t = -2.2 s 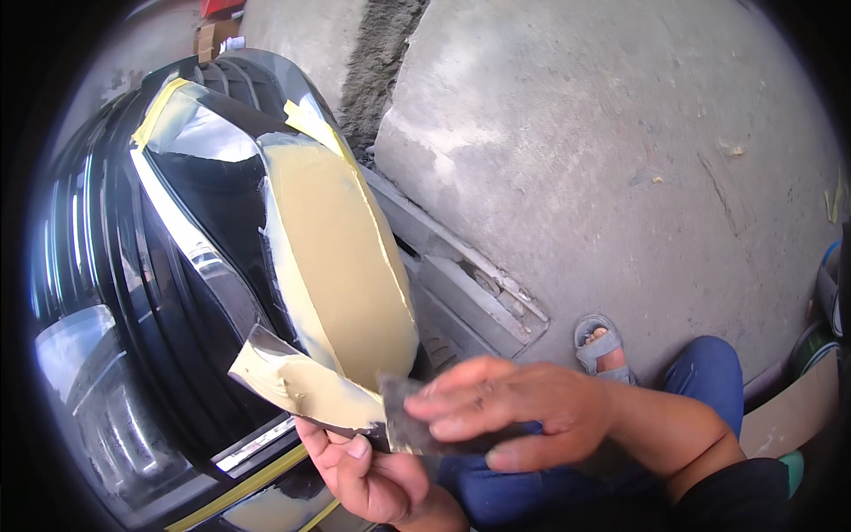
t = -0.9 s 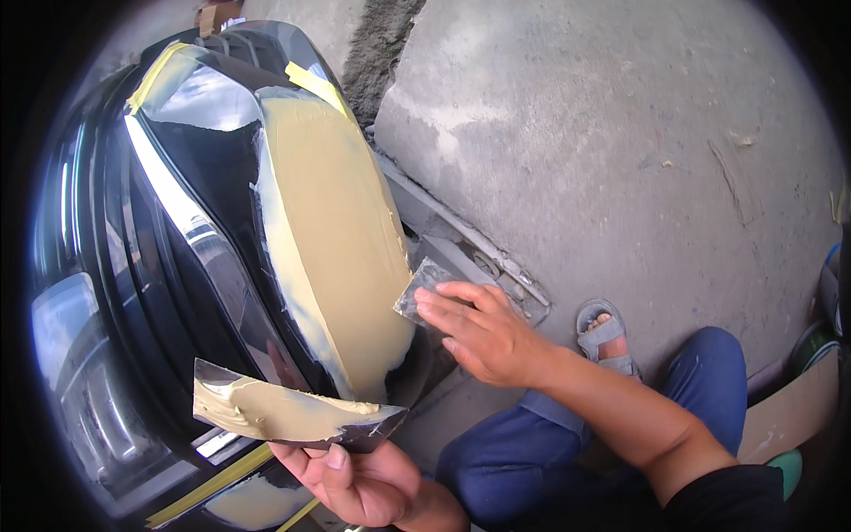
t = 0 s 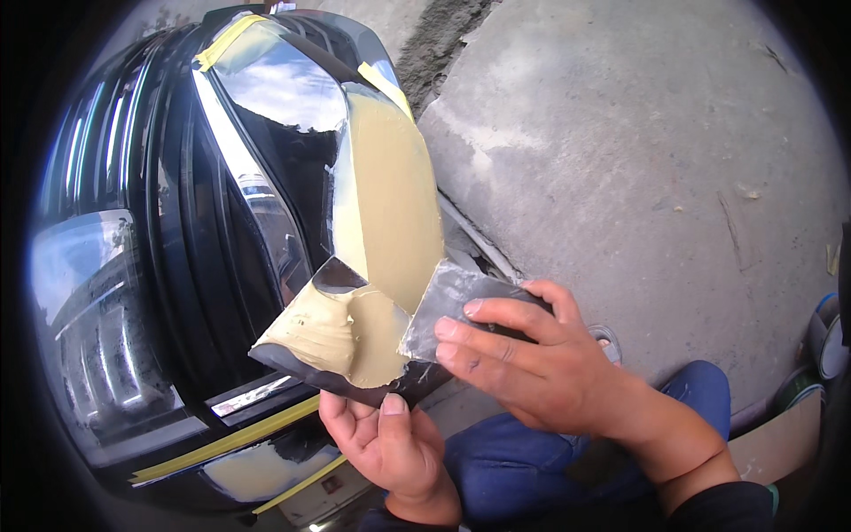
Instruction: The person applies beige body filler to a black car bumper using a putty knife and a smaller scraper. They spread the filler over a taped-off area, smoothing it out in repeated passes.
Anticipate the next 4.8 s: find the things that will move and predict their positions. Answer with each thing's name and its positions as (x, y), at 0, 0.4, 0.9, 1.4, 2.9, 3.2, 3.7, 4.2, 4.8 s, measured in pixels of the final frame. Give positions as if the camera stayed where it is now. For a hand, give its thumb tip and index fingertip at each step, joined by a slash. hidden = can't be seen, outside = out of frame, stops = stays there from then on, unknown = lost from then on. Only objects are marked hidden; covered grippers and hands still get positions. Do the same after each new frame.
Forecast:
wide metal putty blade loaded with beige filler: (348, 335) (305, 385) (301, 388) (339, 367) (359, 362) (333, 378) (321, 387) (357, 359) (326, 380)
small dark metal scraper: (465, 317) (457, 179) (443, 221) (475, 318) (483, 350) (472, 230) (436, 251) (477, 353) (440, 130)
left hand: (393, 401)/(323, 359) (363, 425)/(286, 395) (352, 422)/(279, 388) (375, 420)/(310, 362) (383, 416)/(328, 354) (374, 427)/(304, 368) (363, 423)/(285, 373) (381, 416)/(324, 352) (364, 418)/(293, 367)
right hand: (496, 374)/(457, 348) (478, 201)/(457, 156) (459, 265)/(441, 217) (487, 364)/(472, 316) (511, 399)/(486, 326) (498, 276)/(475, 216) (459, 303)/(435, 259) (513, 416)/(475, 346) (450, 160)/(442, 116)

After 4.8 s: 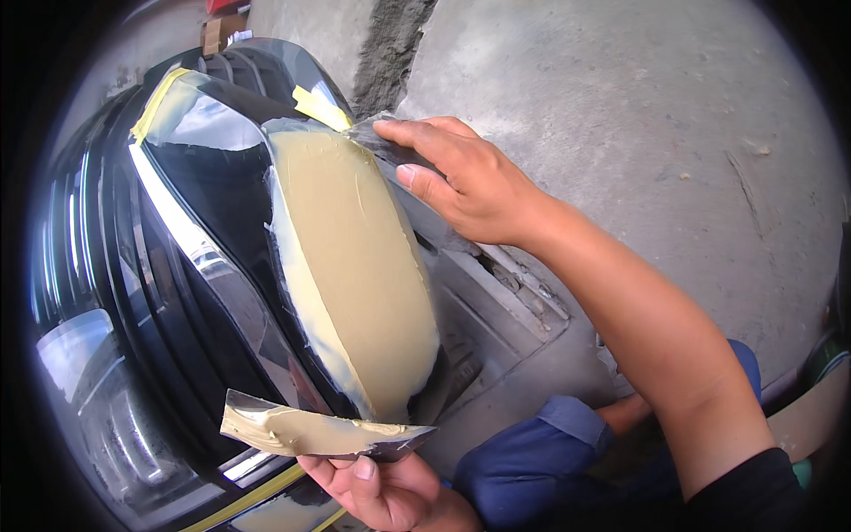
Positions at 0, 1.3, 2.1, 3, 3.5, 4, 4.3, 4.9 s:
wide metal putty blade loaded with beige filler: (322, 434) (321, 427) (316, 432) (321, 435) (348, 406) (330, 429) (324, 427) (334, 426)
small dark metal scraper: (388, 144) (402, 156) (460, 333) (422, 260) (465, 400) (423, 213) (443, 318) (476, 333)
left hand: (362, 468)/(289, 423) (366, 464)/(291, 417) (358, 467)/(288, 424) (360, 474)/(292, 428) (380, 456)/(315, 397) (368, 469)/(297, 423) (364, 467)/(294, 420) (369, 470)/(301, 415)
right hand: (407, 176)/(387, 128) (416, 188)/(394, 148) (478, 364)/(455, 329) (451, 304)/(427, 255) (528, 440)/(479, 393) (449, 270)/(423, 225) (463, 368)/(439, 336) (511, 366)/(479, 320)

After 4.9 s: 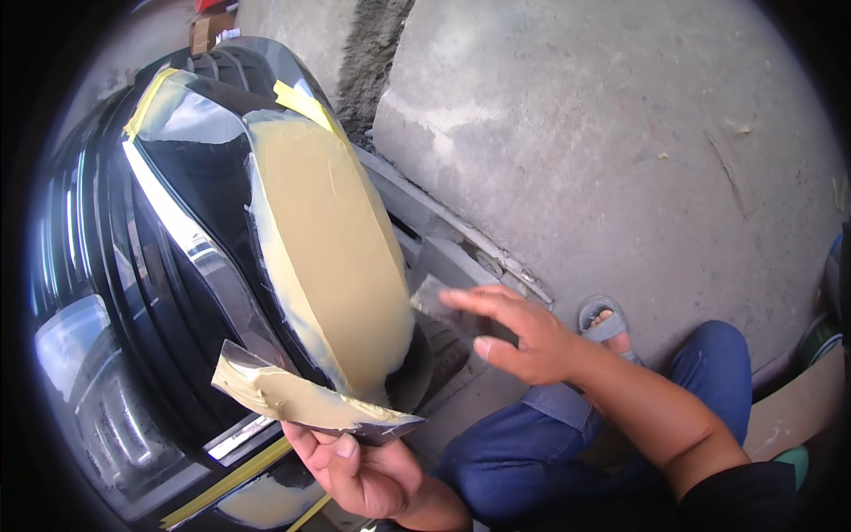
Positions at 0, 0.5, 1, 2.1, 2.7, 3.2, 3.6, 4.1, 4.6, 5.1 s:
wide metal putty blade loaded with beige filler: (311, 400) (310, 405) (313, 374) (336, 187) (183, 283) (153, 259) (154, 254) (155, 249) (157, 242) (152, 236)
small dark metal scraper: (449, 309) (444, 337) (498, 333) hidden (368, 79) (284, 122) (292, 124) (313, 125) (318, 130) (335, 144)
left hand: (344, 444)/(281, 391) (342, 446)/(280, 394) (356, 445)/(285, 372) (352, 350)/(323, 204) (158, 373)/(182, 284) (115, 310)/(155, 260) unknown
right hand: (486, 342)/(452, 296) (468, 369)/(442, 334) (531, 398)/(488, 351) unknown

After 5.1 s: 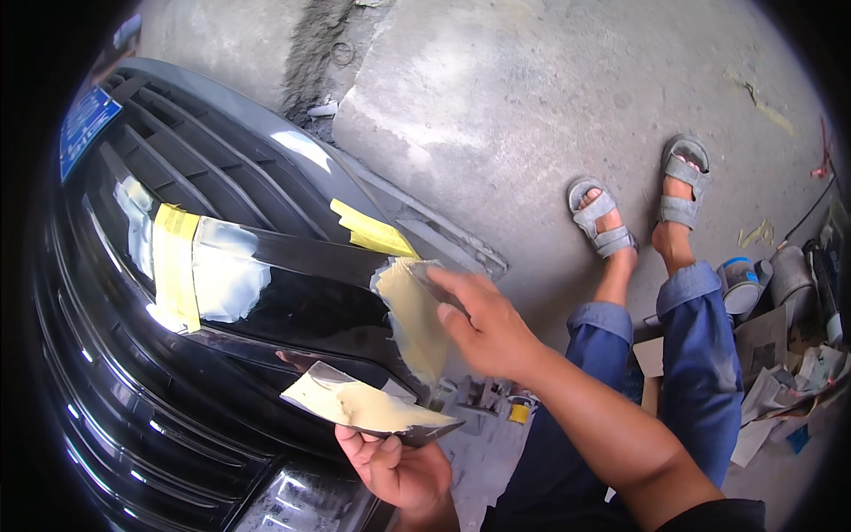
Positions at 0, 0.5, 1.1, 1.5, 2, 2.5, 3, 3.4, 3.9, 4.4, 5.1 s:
wide metal putty blade loaded with beige filler: (366, 404) (371, 402) (351, 416) (353, 438) (346, 439) (345, 421) (341, 426) (340, 422) (336, 434) stops
small dark metal scraper: (436, 283) (441, 293) (464, 341) (430, 269) (397, 295) (452, 418) (411, 273) (396, 396) (435, 263) (403, 354) (445, 267)
left hand: (394, 443)/(349, 398) (400, 441)/(354, 395) (385, 454)/(328, 413) (389, 472)/(331, 432) (379, 473)/(322, 434) (370, 460)/(324, 411) (371, 464)/(319, 420) (366, 464)/(317, 414) (364, 467)/(311, 425) (366, 468)/(311, 424) (372, 465)/(314, 424)
right hand: (447, 314)/(436, 278) (450, 318)/(438, 283) (485, 373)/(463, 331) (437, 288)/(436, 266) (402, 320)/(399, 288) (481, 444)/(440, 412) (421, 295)/(409, 265) (439, 438)/(395, 391) (448, 290)/(441, 262) (413, 383)/(402, 335) (459, 295)/(452, 268)

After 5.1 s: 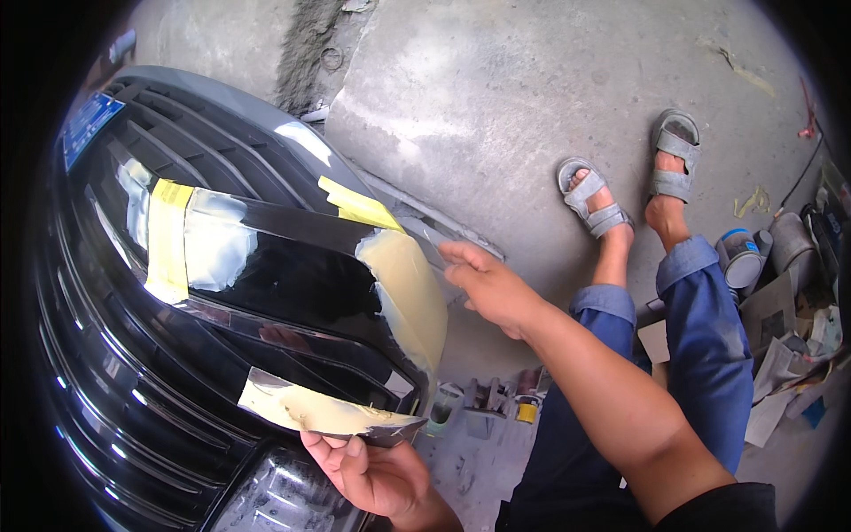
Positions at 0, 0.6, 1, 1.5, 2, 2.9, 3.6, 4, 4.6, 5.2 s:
wide metal putty blade loaded with beige filler: (326, 410) (330, 395) (317, 383) (321, 365) (326, 351) (322, 354) (333, 348) (331, 389) (334, 388) hidden
small dark metal scraper: (433, 245) (415, 300) (431, 261) (430, 262) (453, 239) (418, 200) (457, 326) (450, 259) (413, 251) (424, 255)
left hand: (359, 447)/(301, 405) (360, 433)/(305, 386) (347, 417)/(287, 376) (355, 399)/(296, 361) (362, 385)/(297, 346) (351, 389)/(298, 348) (382, 401)/(329, 378) (368, 423)/(313, 404) (374, 425)/(315, 398) unknown
right hand: (448, 271)/(442, 248) (443, 338)/(413, 294) (456, 303)/(430, 253) (450, 300)/(430, 262) (474, 260)/(453, 244) (457, 216)/(422, 204) (494, 386)/(448, 366) (469, 286)/(450, 255) (428, 271)/(411, 242) (437, 280)/(421, 247)

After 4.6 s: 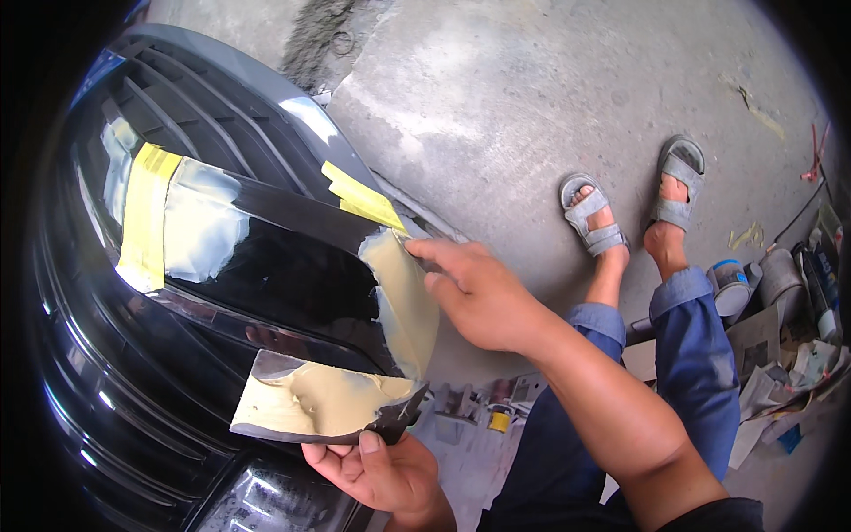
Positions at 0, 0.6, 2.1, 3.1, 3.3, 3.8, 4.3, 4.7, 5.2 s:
wide metal putty blade loaded with beige filler: (326, 400) hidden (334, 391) (326, 395) (325, 395) (331, 407) (359, 394) (391, 365) (384, 406)
small dark metal scraper: (420, 255) (429, 260) (415, 259) (430, 254) (423, 252) (436, 389) (527, 340) (501, 345) (456, 231)
right hand: (435, 278)/(418, 245) (441, 288)/(426, 251) (446, 301)/(417, 261) (445, 274)/(432, 251) (432, 277)/(417, 252) (490, 438)/(426, 367) (539, 380)/(526, 332) (518, 392)/(492, 380) (486, 261)/(457, 247)

